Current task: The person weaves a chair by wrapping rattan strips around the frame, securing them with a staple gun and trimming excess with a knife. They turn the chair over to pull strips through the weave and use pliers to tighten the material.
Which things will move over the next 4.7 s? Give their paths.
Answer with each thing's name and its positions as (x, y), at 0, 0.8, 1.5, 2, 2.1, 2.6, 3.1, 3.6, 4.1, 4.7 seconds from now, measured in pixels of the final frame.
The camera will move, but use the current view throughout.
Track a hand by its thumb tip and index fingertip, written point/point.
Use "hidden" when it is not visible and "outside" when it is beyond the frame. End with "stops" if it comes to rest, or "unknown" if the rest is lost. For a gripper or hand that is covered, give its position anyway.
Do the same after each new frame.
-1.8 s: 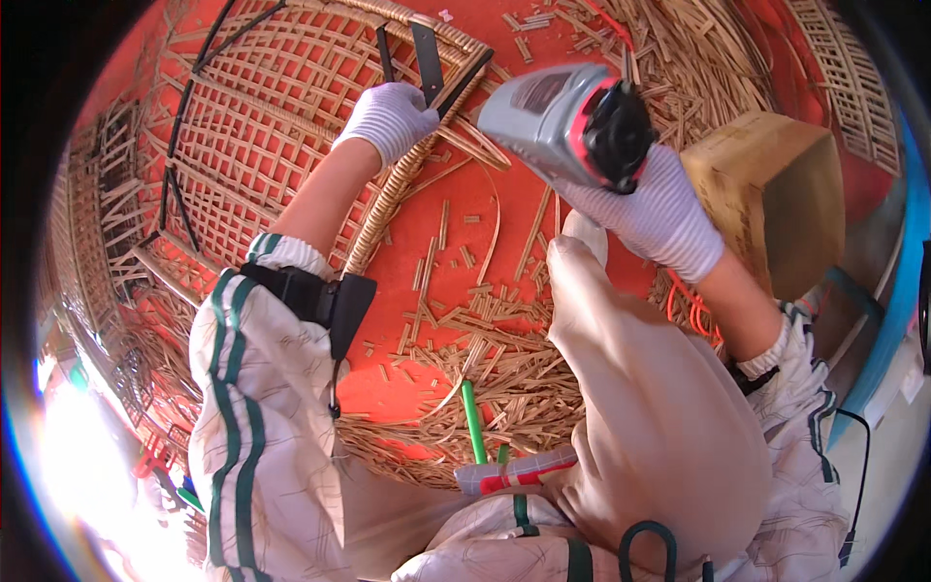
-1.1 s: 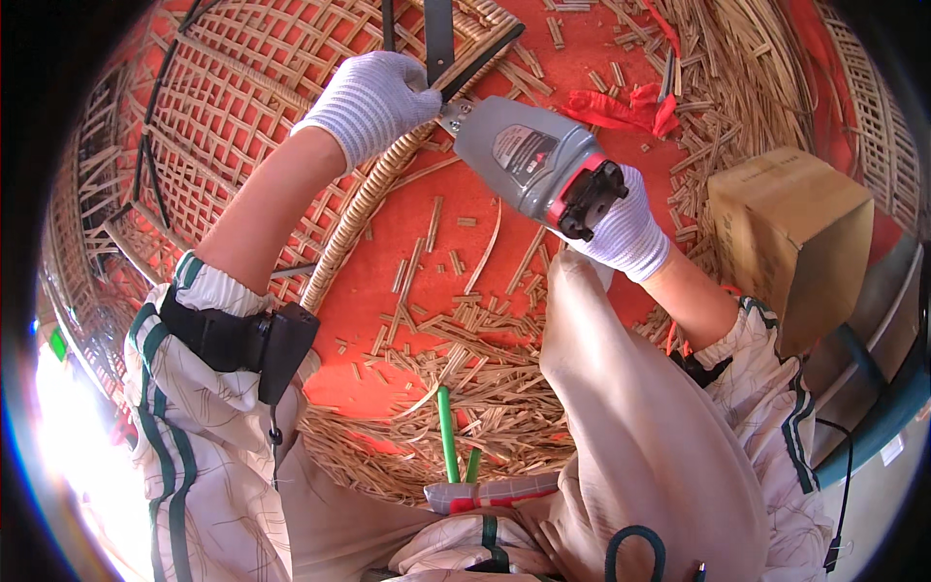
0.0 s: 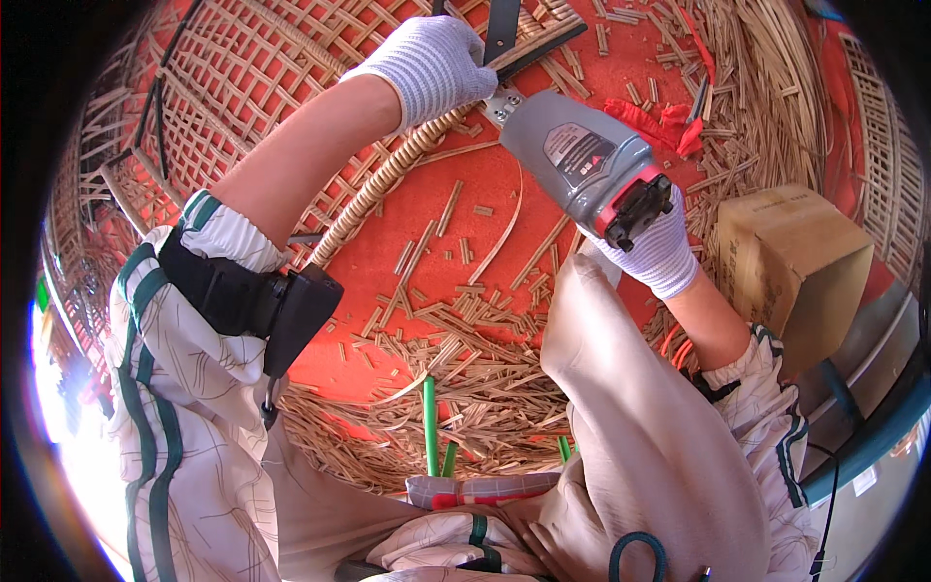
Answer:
woven rattan chair frame: (284, 95) (283, 94) (304, 125) (303, 128) (301, 130) (300, 128) (293, 135) (288, 139) (287, 134) (274, 121)
gray pneumatic staple gun: (582, 163) (587, 144) (600, 143) (598, 142) (599, 144) (594, 143) (582, 124) (578, 110) (584, 98) (865, 335)
left hand: (490, 77)/(465, 67) (490, 74)/(474, 70) (461, 116)/(450, 99) (485, 107)/(464, 91) (486, 106)/(464, 90) (483, 102)/(466, 89) (487, 99)/(469, 92) (420, 174)/(395, 153) (426, 164)/(402, 155) (491, 119)/(458, 95)
right hand: (576, 223)/(588, 185) (565, 204)/(576, 177) (572, 197)/(591, 159) (570, 205)/(585, 170) (572, 209)/(586, 173) (570, 208)/(583, 173) (567, 187)/(575, 160) (561, 141)/(573, 130) (563, 118)/(587, 133) (843, 343)/(842, 331)

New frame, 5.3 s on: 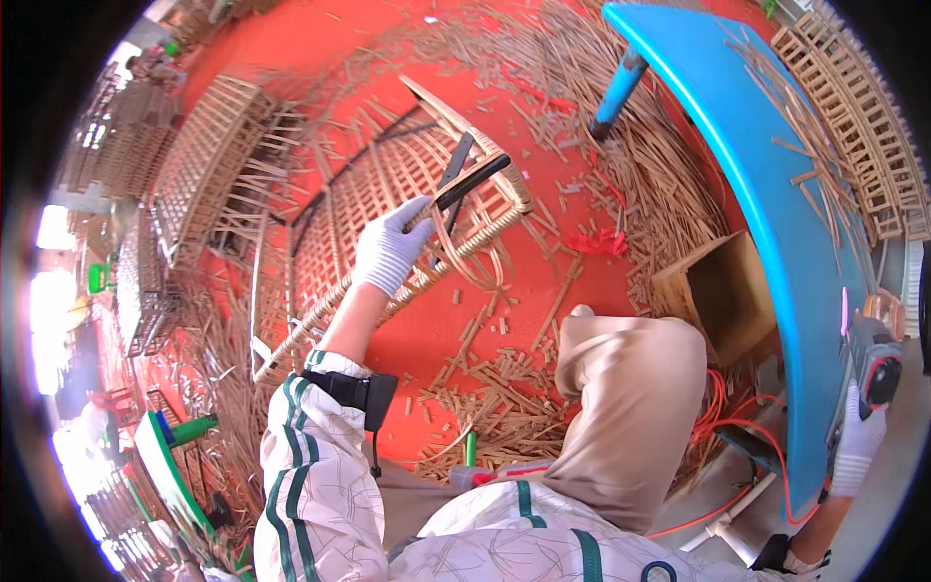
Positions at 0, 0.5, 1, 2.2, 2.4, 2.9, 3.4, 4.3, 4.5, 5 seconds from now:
woven rattan chair frame: (375, 211) (399, 382) (433, 496) (355, 272) (303, 241) (291, 316) (323, 349) (434, 370) (424, 373) (452, 451)
gray pneumatic staple gun: (873, 371) (833, 421) (821, 443) stops
rattan wrapping strip: (463, 265) (433, 397) (446, 518) (89, 220) (86, 211) (195, 135) (257, 152) (496, 173) (530, 216) (590, 438)
left hand: (429, 223)/(424, 201) (426, 322)/(426, 283) (463, 468)/(469, 421) (209, 135)/(227, 94) (172, 137)/(186, 108) (221, 132)/(228, 91) (264, 170)/(270, 125) (482, 156)/(471, 128) (513, 202)/(500, 160) (552, 397)/(527, 339)
right hand: (862, 387)/(881, 379) (822, 422)/(836, 421) (640, 515)/(680, 493) (725, 190)/(702, 184) (597, 267)/(585, 258) (581, 321)/(567, 297) (686, 510)/(737, 496) (739, 403)/(756, 377) (713, 390)/(732, 354) (721, 429)/(740, 388)

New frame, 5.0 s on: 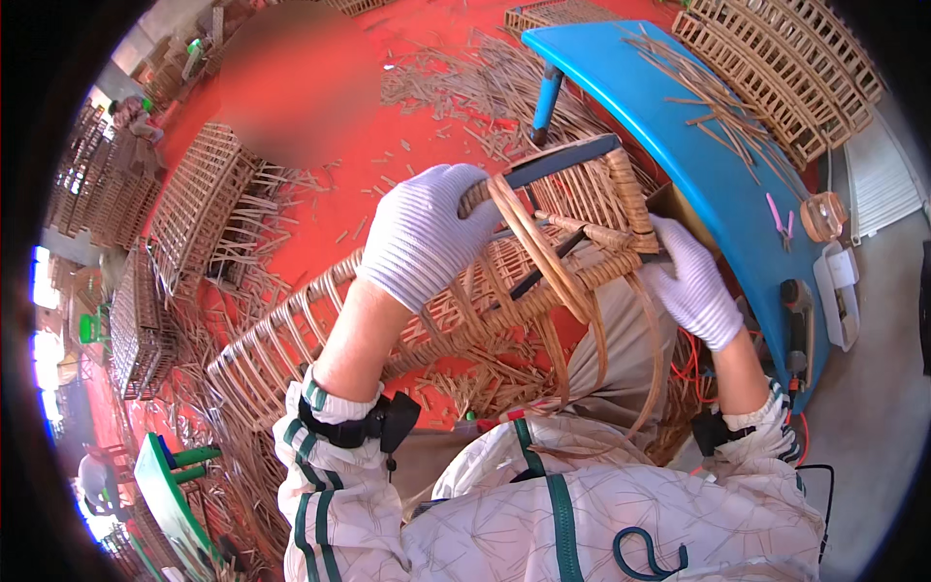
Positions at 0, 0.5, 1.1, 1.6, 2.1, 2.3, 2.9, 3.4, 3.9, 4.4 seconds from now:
woven rattan chair frame: (444, 298) (451, 327) (454, 327) (452, 324) (461, 317) (470, 323) (467, 309) (380, 259) (379, 235) (395, 234)
rattan wrapping strip: (538, 247) (616, 303) (620, 246) (631, 260) (659, 290) (647, 303) (562, 323) (449, 242) (462, 255) (487, 265)
left hand: (500, 209)/(479, 183) (567, 265)/(554, 254) (579, 278)/(559, 272) (578, 281)/(554, 282) (580, 284)/(552, 283) (586, 295)/(557, 293) (510, 284)/(498, 286) (404, 219)/(390, 224) (423, 241)/(416, 246) (462, 266)/(453, 267)
right hand: (653, 256)/(647, 214) (598, 268)/(572, 247) (617, 216)/(597, 216) (621, 234)/(602, 232) (649, 284)/(645, 250) (603, 296)/(601, 265) (583, 266)/(598, 237) (639, 175)/(641, 163) (614, 298)/(616, 294) (559, 209)/(565, 206)

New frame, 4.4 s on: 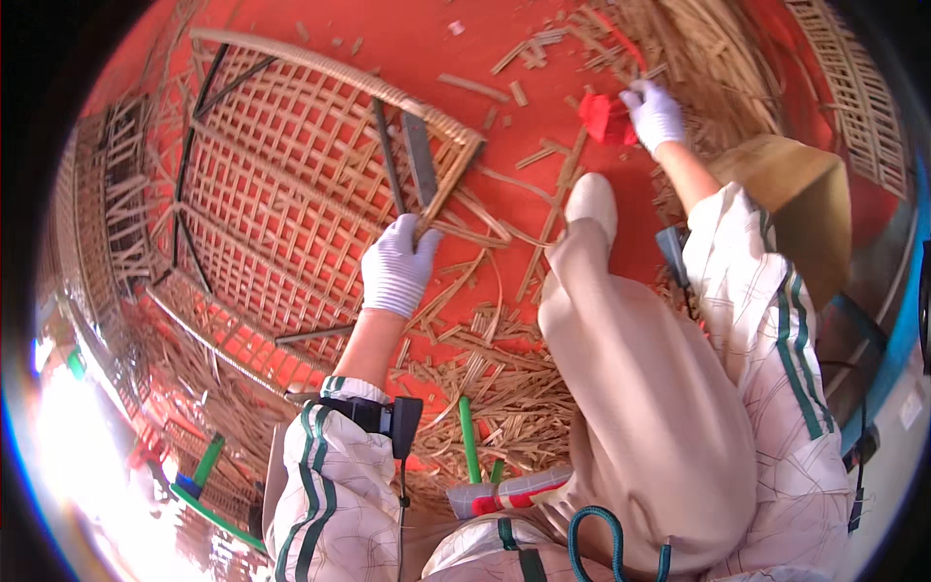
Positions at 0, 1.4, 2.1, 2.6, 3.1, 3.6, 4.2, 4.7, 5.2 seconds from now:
woven rattan chair frame: (291, 204) (301, 233) (292, 241) (299, 232) (307, 221) (305, 222) (301, 233) stops
knife with red cloth handle: (634, 99) (489, 228) (474, 229) (476, 229) (469, 227) (492, 209) (463, 207) (468, 216) (472, 218)
left hand: (433, 231)/(416, 231) (432, 210)/(419, 192) (438, 208)/(425, 186) (434, 207)/(417, 188) (426, 206)/(415, 191) (428, 207)/(415, 193) (418, 244)/(413, 236) stops
right hand: (621, 92)/(632, 86) (512, 229)/(517, 218) (492, 224)/(506, 214) (488, 229)/(503, 223) (480, 232)/(480, 224) (496, 209)/(505, 198) (492, 196)/(505, 194) (496, 212)/(512, 210) (492, 214)/(490, 202)

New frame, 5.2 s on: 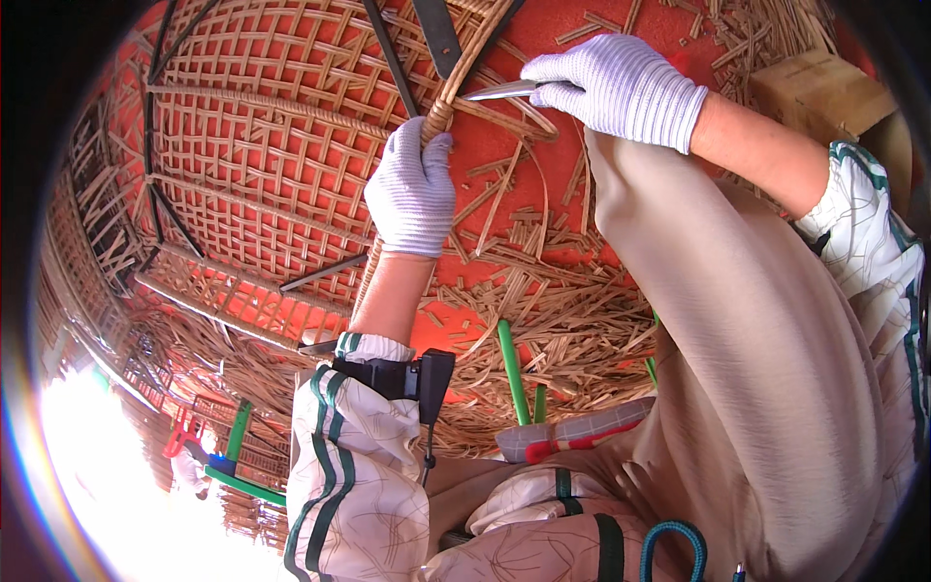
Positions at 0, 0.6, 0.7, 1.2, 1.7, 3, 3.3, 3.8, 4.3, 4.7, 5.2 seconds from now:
right hand: (540, 89)/(533, 76) (538, 101)/(536, 91) (532, 113)/(521, 102) (534, 102)/(523, 87) (534, 92)/(514, 72) (526, 103)/(509, 79) (525, 96)/(500, 77) (540, 85)/(530, 64) (518, 101)/(512, 81) (512, 90)/(504, 76) (515, 95)/(517, 85)

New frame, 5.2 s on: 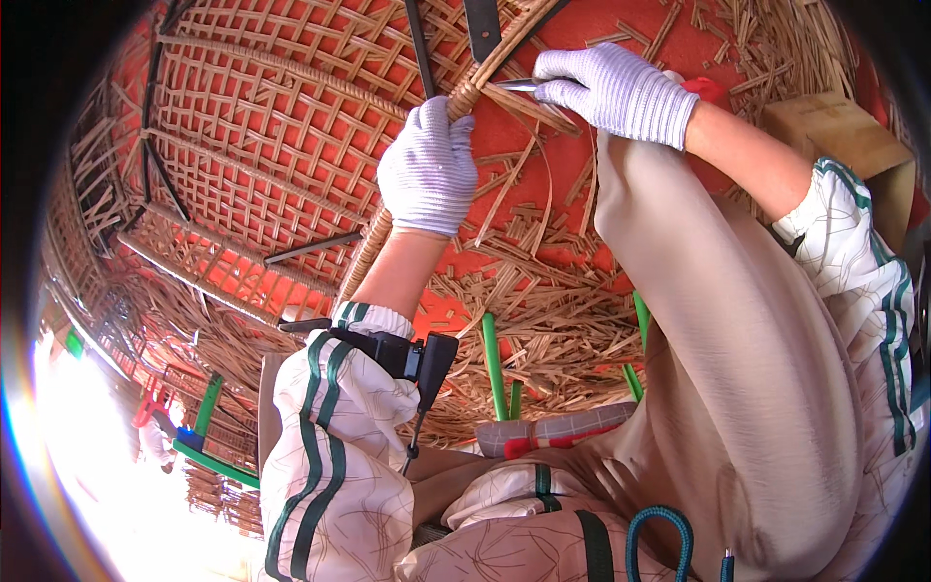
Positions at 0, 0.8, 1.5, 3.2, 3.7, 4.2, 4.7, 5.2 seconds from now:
woven rattan chair frame: (279, 131) (274, 136) (276, 135) (276, 151) (288, 140) (281, 143) stops
knife with red cloth handle: (531, 87) (526, 62) (538, 39) (520, 57) (566, 63) (604, 70) (549, 76) (524, 85)
rattan wrapping strip: (541, 116) (535, 78) (546, 100) (519, 95) (503, 164) (575, 83) (627, 174) (615, 171)
left hand: (462, 118)/(446, 104) (465, 122)/(451, 109) (465, 118)/(449, 103) (470, 121)/(451, 112) (490, 114)/(466, 108) (461, 120)/(441, 115) (473, 92)/(459, 78) (440, 83)/(454, 83)
right hand: (542, 90)/(543, 80) (537, 73)/(536, 63) (517, 75)/(517, 90) (515, 96)/(536, 105) (548, 193)/(549, 183) (583, 87)/(594, 97) (562, 83)/(568, 74) (532, 92)/(548, 86)

